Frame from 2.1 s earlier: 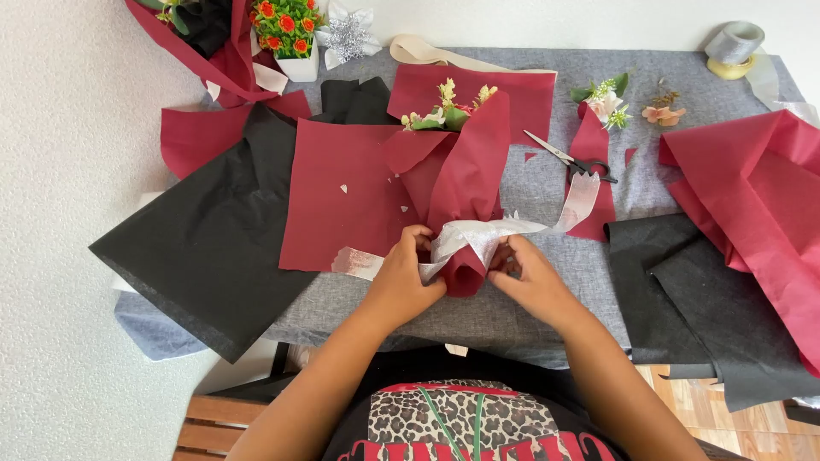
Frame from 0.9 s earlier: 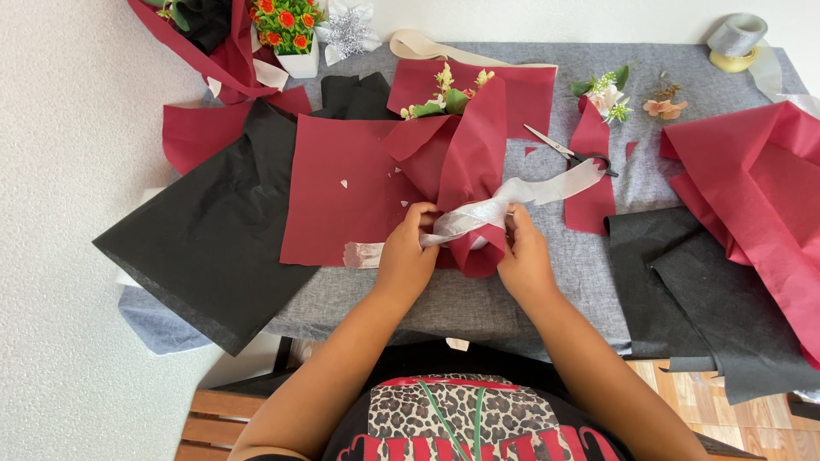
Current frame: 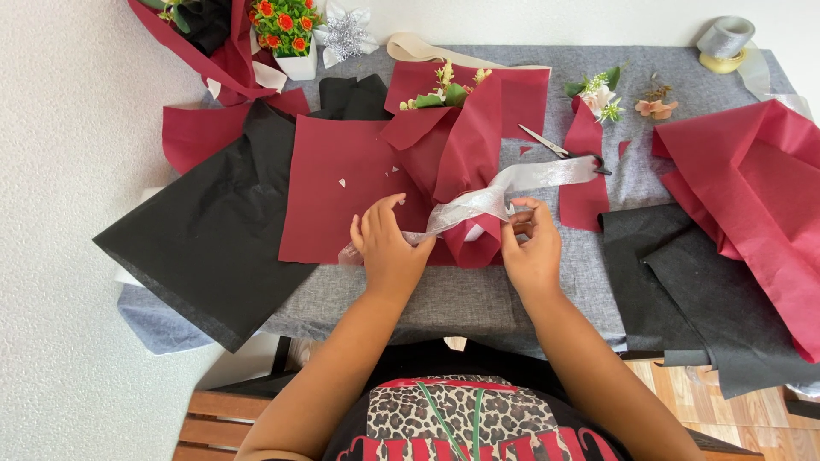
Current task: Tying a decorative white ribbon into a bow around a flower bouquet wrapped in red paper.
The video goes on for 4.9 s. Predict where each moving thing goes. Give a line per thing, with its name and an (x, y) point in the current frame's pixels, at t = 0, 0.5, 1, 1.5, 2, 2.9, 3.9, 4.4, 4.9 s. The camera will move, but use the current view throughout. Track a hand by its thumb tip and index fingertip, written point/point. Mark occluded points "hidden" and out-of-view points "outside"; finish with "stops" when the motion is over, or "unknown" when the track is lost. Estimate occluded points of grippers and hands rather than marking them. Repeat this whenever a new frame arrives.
shiny white ribbon strip: (471, 205) (474, 213) (470, 222) (456, 212) (461, 218) (502, 212) (509, 212) (530, 205) (549, 206)
left hand: (432, 229)/(404, 199) (439, 230)/(408, 201) (423, 235)/(400, 202) (374, 201)/(385, 201) (335, 196)/(350, 196) (333, 140)/(334, 151) (432, 143)/(442, 145) (526, 122)/(533, 124) (548, 101)/(552, 113)
right hand: (509, 225)/(513, 206) (509, 221)/(505, 222) (553, 183)/(552, 173) (607, 178)/(579, 178) (599, 185)/(583, 187) (618, 149)/(593, 153) (615, 137)/(612, 146) (622, 163)/(616, 169) (672, 130)/(684, 125)

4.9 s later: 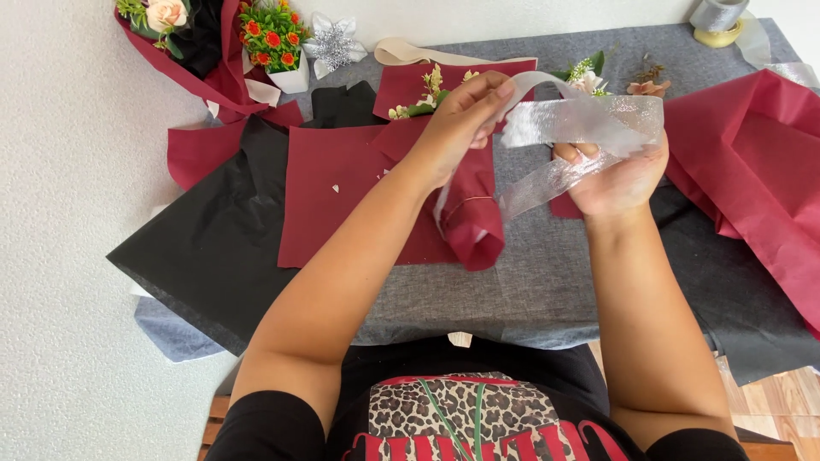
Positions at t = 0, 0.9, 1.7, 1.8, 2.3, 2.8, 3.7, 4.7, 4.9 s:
small flower bouquet wrapped in red paper: (469, 179) (469, 179) (469, 179) (469, 179) (469, 179) (469, 179) (469, 179) (398, 153) (385, 155)
shiny white ribbon strip: (523, 192) (504, 140) (497, 131) (489, 137) (470, 155) (472, 156) (448, 217) (394, 209) (383, 215)
left hand: (511, 88)/(517, 100) (509, 125)/(506, 137) (491, 151)/(458, 146) (493, 180)/(449, 154) (442, 167)/(459, 150) (455, 156)/(454, 153) (321, 223)/(324, 210) (376, 206)/(398, 218) (356, 210)/(385, 223)
right hand: (639, 106)/(647, 100) (509, 121)/(500, 123) (514, 113)/(514, 118) (510, 119)/(509, 124) (489, 128)/(491, 134) (495, 141)/(500, 150) (562, 199)/(616, 145) (440, 232)/(432, 218) (422, 233)/(418, 222)

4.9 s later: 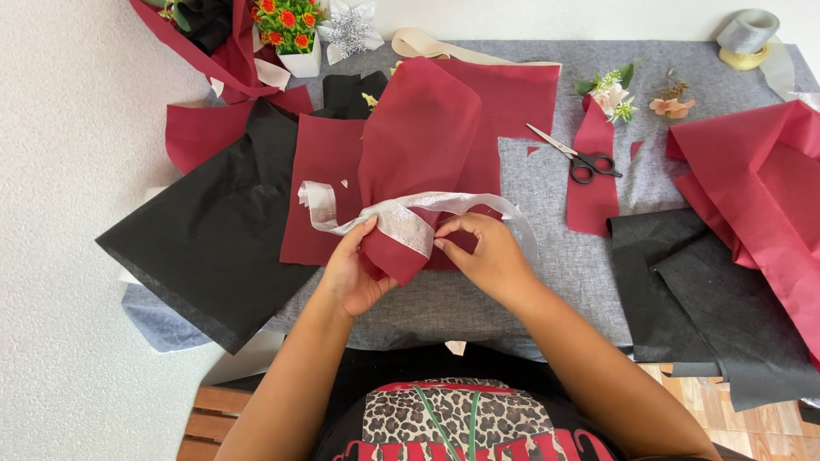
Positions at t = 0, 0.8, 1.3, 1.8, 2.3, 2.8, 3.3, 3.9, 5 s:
small flower bouquet wrapped in red paper: (413, 160) (372, 158) (368, 168) (365, 170) (356, 166) (377, 154) (417, 131) (425, 129) (476, 126)
shiny white ribbon strip: (400, 220) (387, 205) (373, 216) (369, 218) (367, 219) (384, 213) (414, 200) (416, 189) (451, 192)
left hand: (372, 214)/(399, 228) (353, 210)/(401, 234) (374, 236)/(354, 233) (388, 235)/(353, 234) (382, 236)/(356, 241) (406, 231)/(374, 232) (434, 226)/(385, 211) (433, 218)/(390, 216) (448, 232)/(451, 200)
right hand: (439, 242)/(435, 230) (431, 227)/(428, 210) (420, 232)/(416, 220) (413, 232)/(412, 229) (413, 222)/(415, 219) (431, 222)/(434, 221) (460, 202)/(465, 200) (457, 208)/(456, 204) (487, 184)/(451, 194)

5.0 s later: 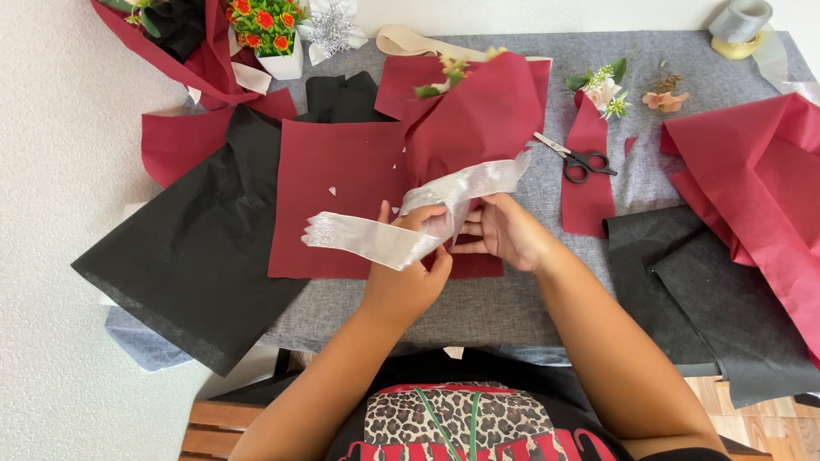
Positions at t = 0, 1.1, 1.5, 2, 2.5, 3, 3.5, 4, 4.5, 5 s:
small flower bouquet wrapped in red paper: (464, 143) (473, 147) (473, 147) (469, 165) stops
shiny white ribbon strip: (442, 202) (477, 186) (477, 183) (477, 221) (488, 230) (492, 225) stops
left hand: (441, 245)/(442, 213) (439, 223)/(427, 204) (438, 206)/(419, 214) (457, 249)/(431, 205) (405, 178)/(398, 185) (379, 172)/(373, 177) (409, 183)/(401, 182) (415, 186)/(409, 188) stops
right hand: (479, 191)/(442, 201) (499, 182)/(472, 194) (504, 175)/(465, 195) (514, 174)/(521, 156) (549, 164)/(535, 158) (543, 167)/(542, 157) (546, 167)/(543, 159) (543, 170)/(540, 165) stops

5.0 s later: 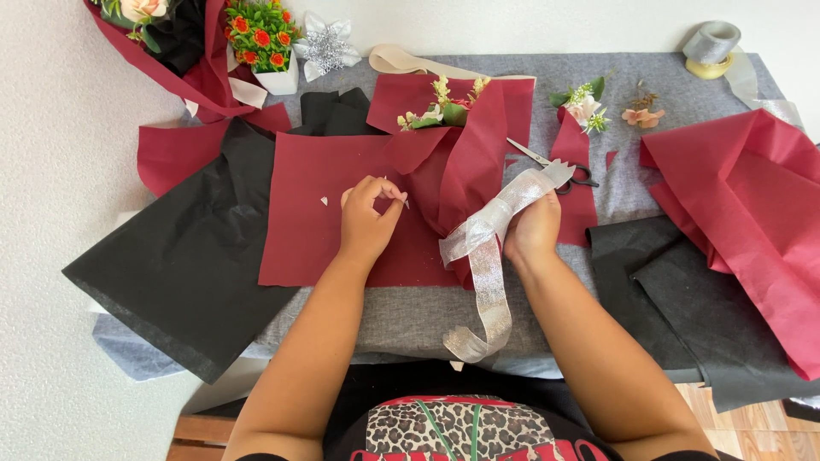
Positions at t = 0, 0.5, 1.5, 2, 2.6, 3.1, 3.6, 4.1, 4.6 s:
left hand: (405, 198)/(400, 201) (409, 201)/(405, 206) (402, 131)/(389, 136) (352, 131)/(332, 128) (376, 129)/(366, 132) (391, 141)/(408, 131) (385, 135)/(406, 149) (372, 132)/(388, 151) (379, 125)/(373, 107)
right hand: (530, 182)/(525, 179) (531, 186)/(525, 182) (561, 146)/(555, 144) (597, 125)/(554, 109) (529, 137)/(515, 132) (528, 138)/(516, 145) stops

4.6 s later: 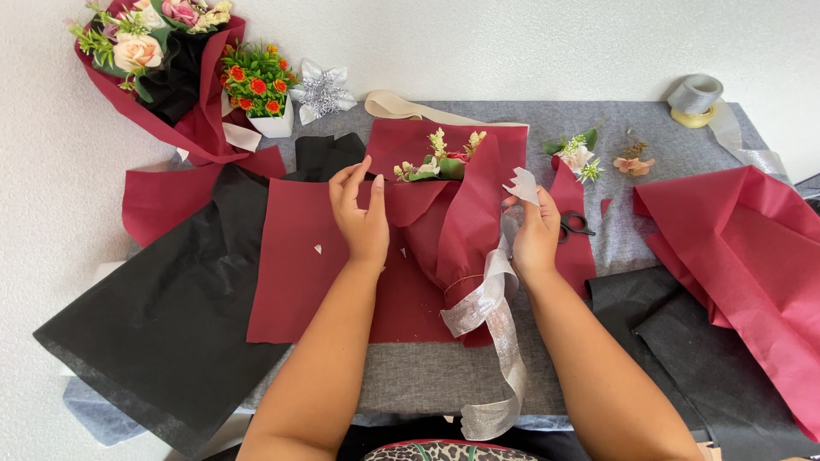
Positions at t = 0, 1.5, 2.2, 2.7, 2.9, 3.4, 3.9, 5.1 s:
left hand: (378, 179)/(372, 161) (360, 177)/(365, 180) (362, 178)/(369, 181) stops
right hand: (525, 190)/(513, 200) (520, 193)/(509, 202) (520, 191)/(510, 202) (518, 191)/(512, 206) (529, 193)/(510, 198) (509, 196)/(505, 191) (492, 196)/(499, 192) (497, 194)/(500, 193)

